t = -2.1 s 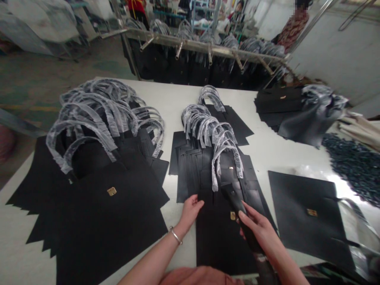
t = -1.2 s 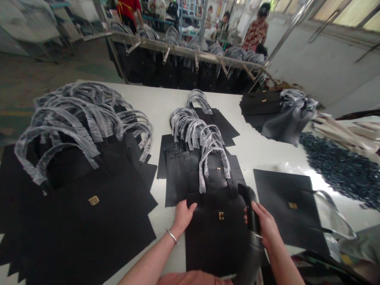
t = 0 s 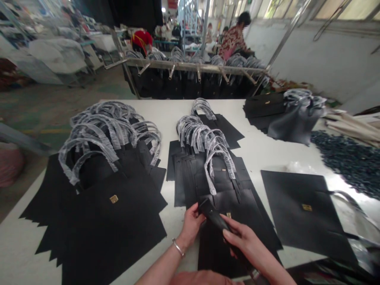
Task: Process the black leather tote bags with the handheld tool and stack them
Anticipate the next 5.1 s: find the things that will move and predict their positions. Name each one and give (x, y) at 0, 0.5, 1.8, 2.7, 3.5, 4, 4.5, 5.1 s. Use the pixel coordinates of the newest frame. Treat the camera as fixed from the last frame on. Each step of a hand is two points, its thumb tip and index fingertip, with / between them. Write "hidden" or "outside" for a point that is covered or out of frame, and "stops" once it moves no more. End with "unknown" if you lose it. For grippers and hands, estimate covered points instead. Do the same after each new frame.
black vacuum nozzle with hose: (220, 222) (257, 222) (268, 249) (236, 230) (229, 208) (243, 223) (254, 236) (230, 209)
black leather tote panel with gold clasp: (229, 230) (223, 231) (225, 239) (225, 233) (228, 231) (227, 230) (144, 221) (111, 226)
left hand: (209, 212)/(207, 203) (212, 209)/(209, 197) (240, 262)/(244, 242) (244, 262)/(246, 242) (240, 257)/(242, 243) (213, 209)/(209, 201) (116, 192)/(108, 183) (217, 229)/(222, 219)
right hand: (224, 228)/(218, 215) (258, 225)/(252, 205) (264, 235)/(261, 229) (239, 234)/(235, 223) (230, 218)/(231, 201) unknown

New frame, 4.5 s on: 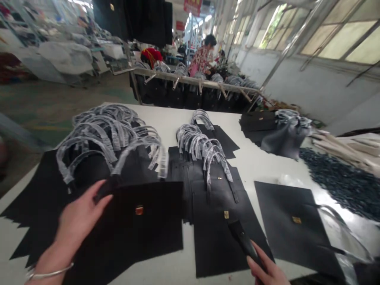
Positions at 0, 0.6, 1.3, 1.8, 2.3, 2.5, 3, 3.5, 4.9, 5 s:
black vacuum nozzle with hose: (246, 245) (223, 216) (222, 214) (203, 212) (230, 215) (252, 225) (255, 212) (261, 209) outside outside
black leather tote panel with gold clasp: (135, 226) (100, 229) stops
left hand: (112, 192)/(104, 183) (210, 238)/(215, 227) (216, 246)/(217, 231) (216, 246)/(218, 236) (211, 247)/(216, 234) (211, 244)/(215, 233) (217, 238)/(222, 224) (212, 238)/(222, 225) (201, 207)/(202, 201) (201, 207)/(202, 201)
right hand: (247, 253)/(247, 240) (219, 210)/(219, 205) (216, 212)/(216, 205) (202, 213)/(202, 202) (226, 213)/(227, 205) (246, 216)/(246, 215) (251, 200)/(251, 204) (255, 198)/(256, 203) outside outside

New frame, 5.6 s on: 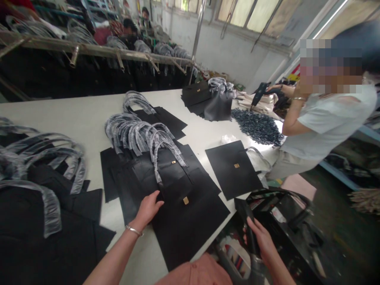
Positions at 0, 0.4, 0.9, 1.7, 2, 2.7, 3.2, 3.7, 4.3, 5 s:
black vacuum nozzle with hose: (249, 223) (245, 221) (235, 213) (208, 216) (204, 201) (233, 209) (230, 192) (237, 191) (240, 206) (227, 194)
black leather tote panel with gold clasp: (189, 215) (171, 225) (211, 221) (209, 221) (208, 219) (208, 215) (209, 216) (209, 213) (209, 215) (209, 212)
left hand: (163, 201)/(162, 196) (189, 186)/(187, 172) (193, 216)/(195, 204) (190, 227)/(190, 216) (190, 226)/(190, 216) (186, 205)/(191, 194) (186, 205)/(191, 194) (185, 204)/(191, 196) (188, 202)/(189, 189) (188, 202)/(191, 192)
right hand: (246, 218)/(244, 218) (242, 216)/(241, 213) (233, 211)/(234, 204) (205, 217)/(203, 209) (202, 199)/(204, 190) (229, 201)/(229, 201) (228, 184)/(228, 184) (233, 183)/(235, 187) (236, 201)/(236, 198) (224, 189)/(224, 186)

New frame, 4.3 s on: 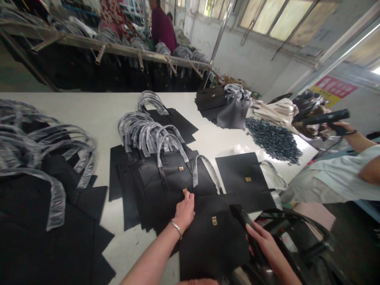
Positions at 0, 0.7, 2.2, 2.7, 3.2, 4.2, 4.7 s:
black vacuum nozzle with hose: (249, 230) (236, 212) hidden (205, 214) (195, 209) (177, 193) (158, 204)
black leather tote panel with gold clasp: (215, 236) (214, 230) outside outside outside stops
left hand: (191, 214)/(194, 199) (191, 213)/(196, 203) outside unknown
right hand: (245, 223)/(245, 218) (233, 207)/(233, 202) unknown

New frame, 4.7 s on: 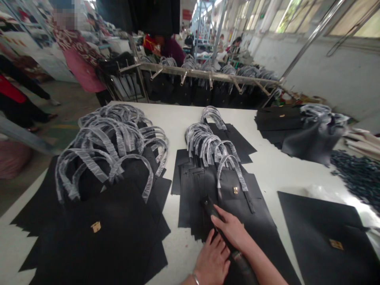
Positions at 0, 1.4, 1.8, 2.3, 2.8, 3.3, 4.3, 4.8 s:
black vacuum nozzle with hose: (216, 219) (271, 242) (289, 237) (295, 237) (273, 238) (291, 237) outside outside
black leather tote panel with gold clasp: (243, 241) (243, 241) (243, 241) (243, 241) (243, 241) (243, 241) (258, 274) (254, 280)
left hand: (233, 265)/(234, 246) (229, 244)/(233, 232) (224, 238)/(229, 226) (220, 229)/(217, 212) (217, 226)/(213, 205) (217, 227)/(213, 206) (216, 215)/(212, 214) (208, 215)/(206, 215)
right hand: (216, 218)/(214, 207) (267, 233)/(265, 226) (281, 222)/(277, 223) (288, 223)/(283, 221) (270, 230)/(264, 224) (282, 224)/(277, 216) outside outside

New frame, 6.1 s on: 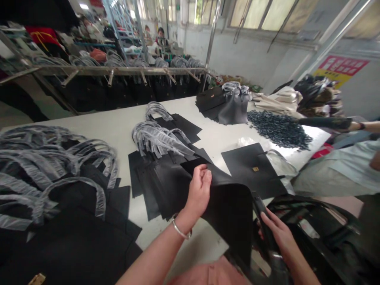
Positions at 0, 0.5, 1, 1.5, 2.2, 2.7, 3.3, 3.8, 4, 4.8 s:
black vacuum nozzle with hose: (264, 220) (249, 225) (217, 227) (211, 229) (214, 226) (216, 221) (215, 209) (215, 194) (235, 200) (234, 200)
black leather tote panel with gold clasp: (226, 202) (227, 187) (227, 194) (226, 194) (226, 193) (226, 193) (222, 215) (222, 214) (220, 215) (216, 216)
left hand: (209, 174)/(208, 169) (204, 198)/(210, 199) (202, 202)/(207, 199) (202, 203)/(208, 198) (202, 201)/(207, 199) (201, 200)/(207, 199) (195, 235)/(198, 209) (199, 234)/(196, 203) (193, 236)/(195, 203) (203, 195)/(203, 184)
right hand: (260, 213)/(263, 208) (246, 225)/(246, 216) (217, 229)/(213, 218) (212, 234)/(207, 221) (213, 222)/(210, 216) (217, 224)/(214, 216) (211, 203)/(209, 199) (214, 191)/(214, 185) (231, 193)/(232, 189) (230, 191)/(230, 190)

